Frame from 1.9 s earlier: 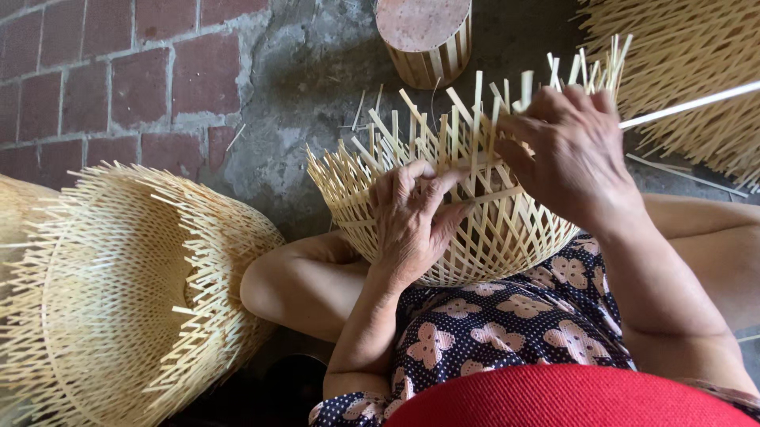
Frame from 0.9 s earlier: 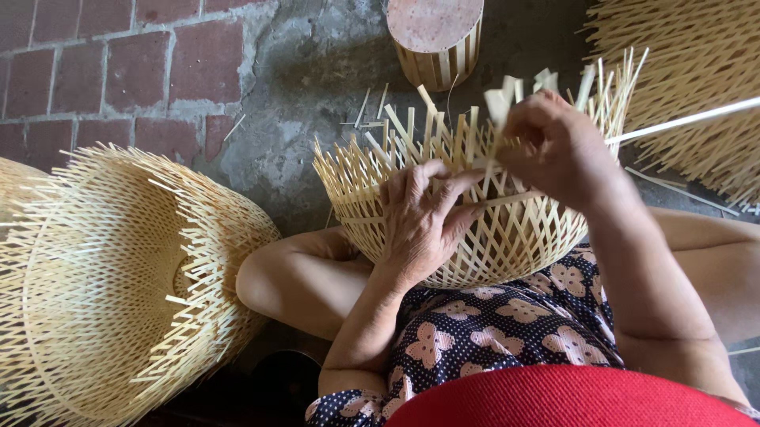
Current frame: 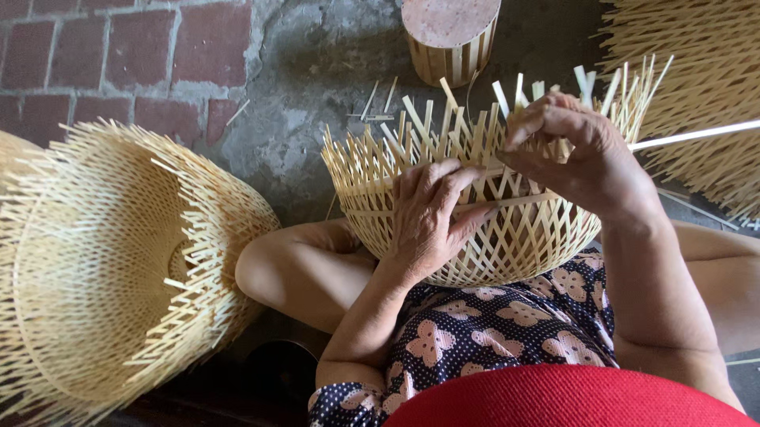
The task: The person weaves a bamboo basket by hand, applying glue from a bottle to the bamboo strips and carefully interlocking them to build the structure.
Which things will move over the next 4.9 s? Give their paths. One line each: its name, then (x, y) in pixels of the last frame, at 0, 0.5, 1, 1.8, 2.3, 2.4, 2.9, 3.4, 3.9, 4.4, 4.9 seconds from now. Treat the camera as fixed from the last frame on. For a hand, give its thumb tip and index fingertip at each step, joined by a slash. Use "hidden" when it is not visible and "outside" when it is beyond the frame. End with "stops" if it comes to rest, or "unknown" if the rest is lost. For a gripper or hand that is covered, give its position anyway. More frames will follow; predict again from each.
partly woven bamboo basket: (484, 199) (485, 201) (489, 199) (479, 194) (487, 194) (493, 197) (486, 204) (501, 202) (514, 199) (517, 209) (507, 206)
long thin bamboo strip: (653, 142) (649, 147) (648, 143) (622, 144) (637, 138) (647, 147) (646, 154) (665, 162) (674, 166) (662, 190) (645, 199)
left hand: (497, 211)/(475, 172) (500, 217)/(484, 183) (496, 218)/(466, 181) (489, 217)/(451, 169) (484, 216)/(442, 170) (474, 219)/(432, 177) (374, 203)/(351, 179) (359, 186)/(354, 169) (508, 220)/(495, 171) (510, 222)/(506, 185) (512, 225)/(506, 185)
right hand: (494, 160)/(499, 146) (478, 159)/(485, 144) (477, 164)/(487, 137) (492, 200)/(513, 127) (585, 204)/(595, 172) (672, 163)/(668, 165) (641, 141)/(605, 136) (677, 146)/(641, 126) (638, 168)/(641, 161) (545, 181)/(563, 166) (517, 182)/(537, 161)

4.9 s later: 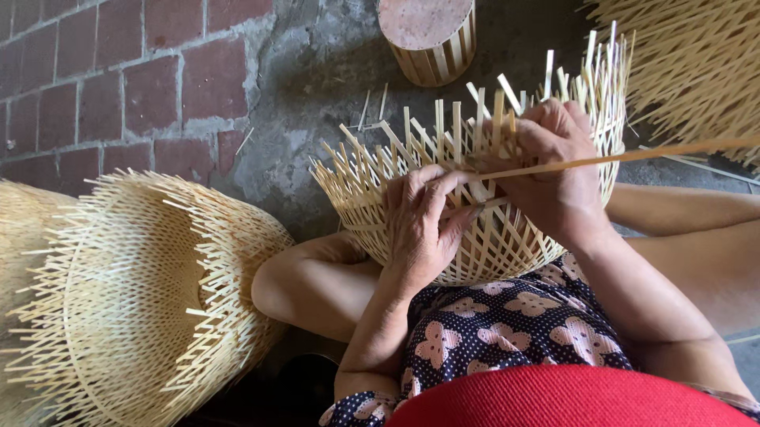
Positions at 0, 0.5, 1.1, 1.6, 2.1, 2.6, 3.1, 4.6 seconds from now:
partly woven bamboo basket: (475, 192) (472, 189) (468, 187) (479, 187) (478, 189) (482, 191) (479, 190) (495, 183)
long thin bamboo strip: (612, 159) (605, 137) (607, 124) (629, 126) (631, 125) (629, 131) (629, 127) (620, 114)
left hand: (484, 210)/(466, 173) (479, 206)/(463, 171) (470, 206)/(464, 173) (471, 206)/(466, 173) (470, 207)/(463, 177) (472, 209)/(465, 177) (470, 209)/(462, 177) (519, 198)/(513, 150)
right hand: (482, 165)/(496, 140) (553, 173)/(561, 148) (587, 145)/(597, 127) (544, 142)/(550, 131) (517, 137)/(524, 130) (569, 189)/(578, 191) (561, 147)/(568, 134) (588, 139)/(595, 135)

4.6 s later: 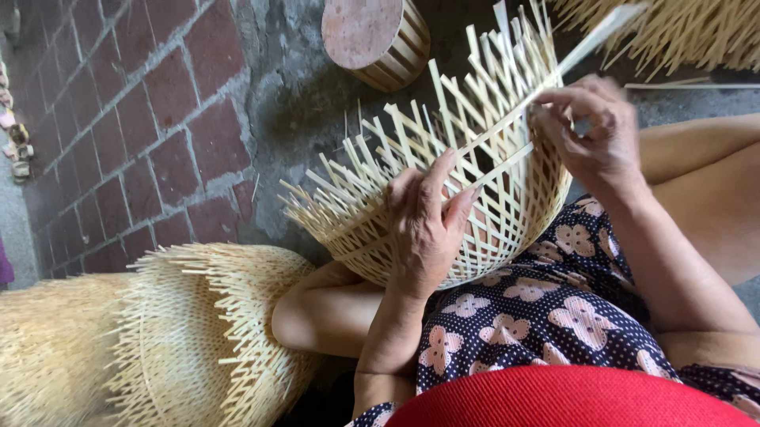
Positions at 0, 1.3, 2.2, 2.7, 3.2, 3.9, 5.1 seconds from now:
partly woven bamboo basket: (445, 187) (448, 191) (450, 194) (449, 192) (446, 195) (450, 194) (454, 200)
long thin bamboo strip: (546, 83) (546, 100) (573, 85) (565, 82) (543, 107) (556, 89) (552, 111)
left hand: (478, 191)/(446, 154) (477, 198)/(456, 163) (494, 224)/(458, 165) (494, 221)/(461, 160) (487, 218)/(459, 159) (494, 225)/(462, 158) (463, 211)/(454, 164)
right hand: (528, 115)/(534, 108) (498, 131)/(505, 121) (458, 155)/(475, 133) (475, 141)/(496, 133) (471, 156)/(484, 133) (459, 143)/(483, 139) (495, 119)/(506, 110)

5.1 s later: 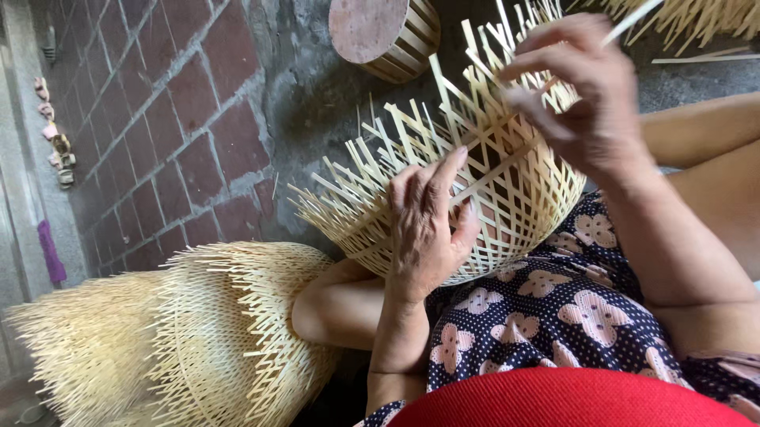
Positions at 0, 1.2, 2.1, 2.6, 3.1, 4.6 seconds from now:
partly woven bamboo basket: (457, 184) (456, 179) (408, 127) (395, 152) (446, 176) (437, 181)
long thin bamboo strip: (558, 79) (740, 50) hidden hidden hidden hidden
small glue bottle with red nozzle: hidden hidden outside outside hidden (482, 140)
left hand: (469, 194)/(453, 147) (474, 190)/(459, 153) (384, 162)/(362, 134) (395, 181)/(373, 151) (450, 204)/(418, 164) (457, 199)/(425, 164)
right hand: (494, 94)/(507, 82) (607, 53)/(606, 59) (726, 167)/outside (722, 138)/(754, 133) (615, 134)/(644, 78) (481, 174)/(457, 124)

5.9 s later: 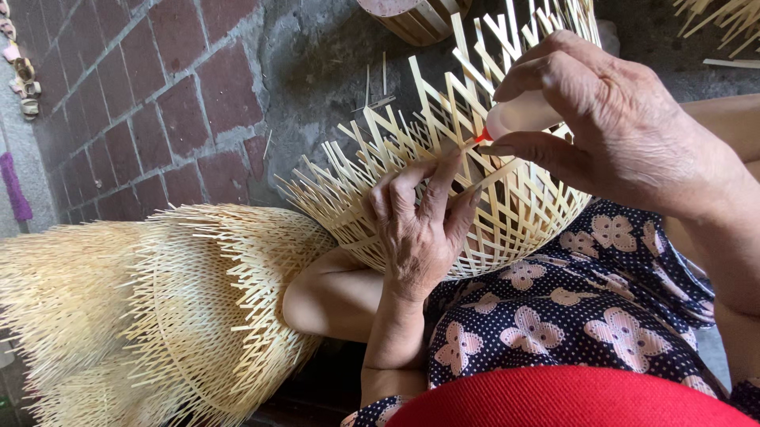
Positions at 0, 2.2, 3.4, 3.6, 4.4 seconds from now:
partly woven bamboo basket: (457, 176) (472, 178) (443, 190) (439, 190) (447, 188)
left hand: (482, 197)/(450, 152) (475, 185)/(443, 155) (485, 189)/(452, 163) (481, 188)/(441, 161) (482, 195)/(401, 167)

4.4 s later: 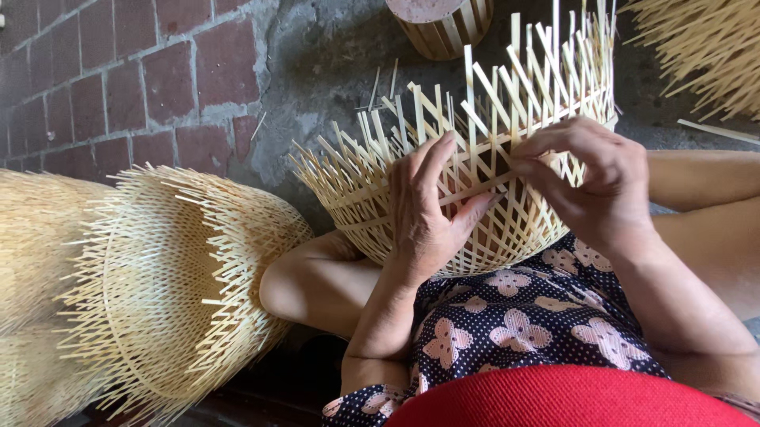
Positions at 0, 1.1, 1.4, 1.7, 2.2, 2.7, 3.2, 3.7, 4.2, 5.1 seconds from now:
partly woven bamboo basket: (473, 176) (452, 174) (455, 173) (461, 179) (463, 178) (470, 178) (456, 181) (463, 183) (455, 173) (439, 168)
left hand: (496, 195)/(443, 141) (481, 178)/(432, 148) (478, 175)/(423, 137) (457, 161)/(422, 137) (445, 152)/(433, 151) (444, 157)/(433, 158) (447, 158)/(406, 130) (441, 159)/(422, 157) (440, 158)/(400, 135) (447, 179)/(429, 165)
right hand: (511, 170)/(517, 145) (451, 126)/(456, 119) (453, 131)/(455, 110) (456, 135)/(461, 112) (464, 141)/(461, 129) (438, 146)/(435, 113) (448, 134)/(444, 130) (447, 149)/(435, 111) (436, 145)/(421, 126) (409, 138)/(410, 124)

